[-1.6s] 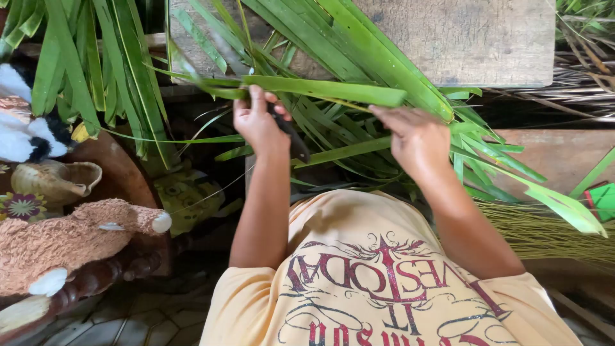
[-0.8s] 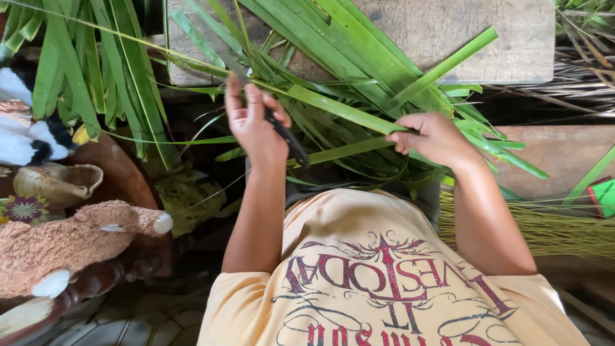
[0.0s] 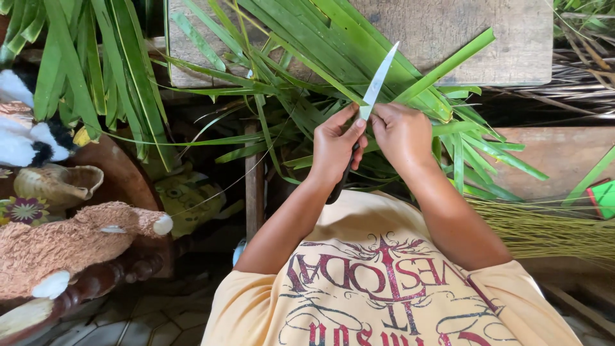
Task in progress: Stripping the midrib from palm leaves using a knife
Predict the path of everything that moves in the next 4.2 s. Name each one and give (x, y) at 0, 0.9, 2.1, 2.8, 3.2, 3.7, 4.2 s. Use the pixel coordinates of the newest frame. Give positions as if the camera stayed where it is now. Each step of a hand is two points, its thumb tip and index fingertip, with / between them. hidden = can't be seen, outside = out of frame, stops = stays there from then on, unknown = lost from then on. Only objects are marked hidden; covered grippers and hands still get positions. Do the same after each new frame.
black-handled knife: (362, 117) (333, 97) (374, 114) (318, 84) (270, 76) (373, 125) (318, 87)
palm leaflet with yellow midrib: (359, 102) (435, 87) (439, 144) (432, 147) (443, 153) (423, 146) (433, 161)
left hand: (362, 120)/(357, 104) (333, 107)/(337, 85) (371, 127)/(367, 90) (316, 99)/(317, 81) (272, 83)/(263, 63) (372, 131)/(372, 100) (317, 98)/(311, 78)
right hand: (370, 118)/(375, 120) (435, 85)/(433, 85) (391, 106)/(383, 115) (393, 124)/(385, 116) (402, 126)/(392, 120) (387, 113)/(383, 114) (393, 124)/(388, 126)

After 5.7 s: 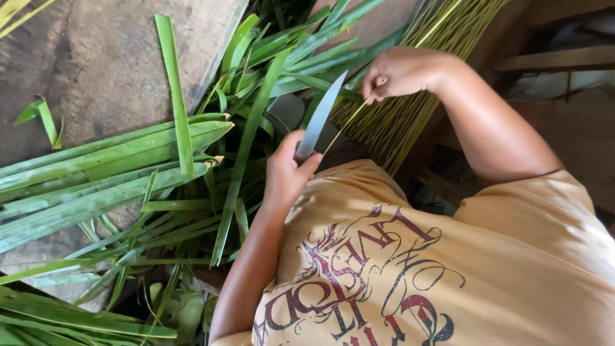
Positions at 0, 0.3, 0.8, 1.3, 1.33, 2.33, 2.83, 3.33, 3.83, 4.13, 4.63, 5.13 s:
black-handled knife: (309, 142) (311, 152) (243, 216) (221, 221) (221, 221) (208, 191) (160, 255) (150, 235) (168, 223) (151, 232) (155, 240) (152, 241)
palm leaflet with yellow midrib: (384, 85) (387, 66) hidden hidden hidden hidden hidden hidden hidden hidden hidden hidden
palm leaflet with yellow midrib: hidden hidden hidden hidden hidden hidden (51, 244) (51, 244) (68, 220) (45, 255) (46, 298) (47, 302)
heap of green leaf scraps: (211, 197) (211, 197) (211, 197) (182, 218) (181, 219) (141, 243) outside stops
left hand: (317, 157)/(310, 135) (319, 167)/(311, 143) (254, 223)/(241, 212) (237, 231)/(210, 218) (234, 230)/(207, 217) (215, 201)/(211, 192) (173, 252)/(175, 263) (154, 236)/(163, 228) (167, 223)/(169, 213) (150, 238)/(127, 219) (161, 247)/(134, 235) (159, 248)/(132, 240)
right hand: (374, 99)/(367, 103) (375, 97)/(365, 86) (272, 215)/(263, 208) (267, 202)/(244, 208) (264, 199)/(242, 206) (228, 185)/(223, 183) (182, 184)/(147, 180) (160, 163)/(147, 169) (149, 160)/(150, 157) (135, 185)/(133, 180) (150, 219)/(154, 221) (159, 221)/(170, 226)

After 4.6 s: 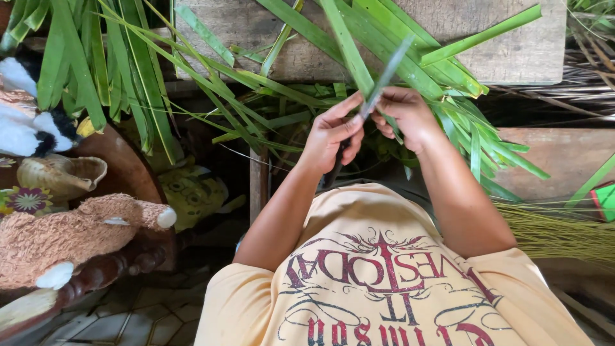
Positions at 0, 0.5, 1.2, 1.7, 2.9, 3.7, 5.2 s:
black-handled knife: (365, 111) (367, 110) (354, 102) (338, 87) (300, 76) (335, 91) (332, 99)
palm leaflet with yellow midrib: (350, 53) (348, 56) (325, 58) (308, 57) (294, 67) (309, 63) (335, 97)
left hand: (360, 120)/(362, 92) (360, 119)/(359, 92) (351, 113)/(343, 90) (339, 100)/(329, 80) (306, 86)/(292, 68) (336, 103)/(325, 75) (328, 112)/(321, 90)
right hand: (374, 98)/(368, 101) (375, 106)/(372, 117) (365, 108)/(360, 107) (371, 106)/(365, 104) (384, 116)/(380, 112) (344, 87)/(341, 82) (336, 116)/(333, 109)

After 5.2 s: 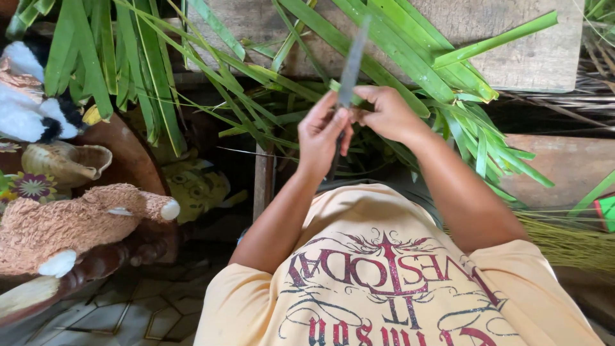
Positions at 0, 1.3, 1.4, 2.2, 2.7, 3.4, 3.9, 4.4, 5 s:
black-handled knife: (345, 98) (370, 112) (373, 111) (364, 87) (346, 74) (268, 66) (315, 65) (373, 99) (319, 72)
palm leaflet with yellow midrib: (351, 96) (361, 69) (359, 67) (349, 55) (343, 58) (367, 47) (332, 72) (366, 75) (345, 76)
left hand: (340, 111)/(334, 88) (370, 115)/(366, 93) (371, 114)/(367, 92) (364, 98)/(354, 73) (347, 83)/(333, 61) (274, 59)/(251, 39) (317, 68)/(304, 41) (371, 109)/(366, 75) (327, 82)/(323, 61)
right hand: (347, 115)/(344, 109) (382, 107)/(381, 115) (383, 106)/(383, 115) (373, 100)/(372, 93) (373, 93)/(363, 73) (400, 83)/(389, 68) (382, 134)/(384, 102) (393, 106)/(380, 109) (397, 129)/(390, 135)

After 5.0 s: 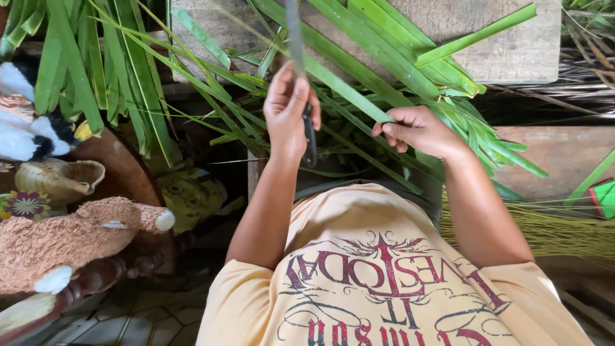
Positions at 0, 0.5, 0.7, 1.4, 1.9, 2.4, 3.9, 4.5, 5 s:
black-handled knife: (301, 77) (338, 91) (369, 122) (339, 93) (321, 84) (315, 79) (377, 115) (356, 92) (342, 86)
palm leaflet with yellow midrib: (327, 79) (325, 72) (333, 64) (327, 72) (322, 78) (322, 79) (349, 67) (343, 68) (342, 75)
left hand: (309, 85)/(304, 66) (340, 102)/(336, 77) (370, 125)/(365, 98) (341, 98)/(334, 81) (324, 89)/(315, 73) (316, 83)/(308, 69) (378, 120)/(375, 94) (357, 100)/(351, 76) (345, 94)/(337, 69)
right hand: (382, 128)/(376, 134) (382, 122)/(378, 125) (380, 113)/(379, 110) (380, 123)/(378, 118) (378, 116)/(372, 109) (381, 110)/(373, 107) (390, 107)/(385, 104) (387, 114)/(382, 110) (386, 113)/(383, 108)

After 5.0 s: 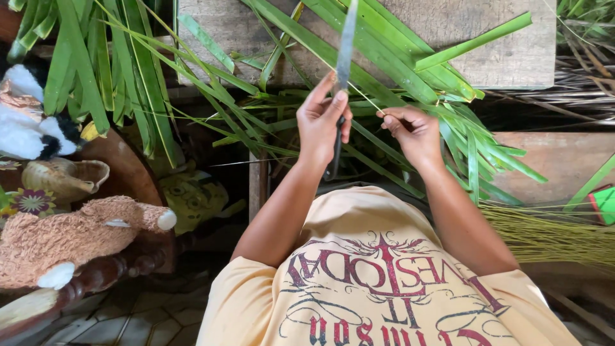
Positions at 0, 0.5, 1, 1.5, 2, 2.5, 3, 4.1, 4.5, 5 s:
black-handled knife: (341, 88) (364, 108) (330, 89) (407, 143) (360, 105) (363, 103) (363, 108) (318, 90) (340, 100) (362, 117)
palm leaflet with yellow midrib: (341, 79) (347, 79) (352, 71) (498, 75) (398, 98) (377, 115) (382, 118) (420, 135) (420, 137) (416, 132)
left hand: (344, 96)/(336, 73) (362, 112)/(353, 85) (335, 97)/(313, 68) (396, 156)/(411, 137) (360, 116)/(360, 93) (364, 114)/(364, 96) (362, 117)/(359, 90) (319, 98)/(308, 76) (337, 105)/(312, 73) (362, 124)/(357, 95)
right hand: (384, 116)/(381, 111) (379, 112)/(378, 106) (389, 113)/(386, 112) (516, 56)/(517, 60) (456, 97)/(442, 96) (370, 115)/(370, 98) (374, 110)/(369, 107) (387, 118)/(382, 115) (386, 116)/(384, 110) (376, 110)/(376, 106)

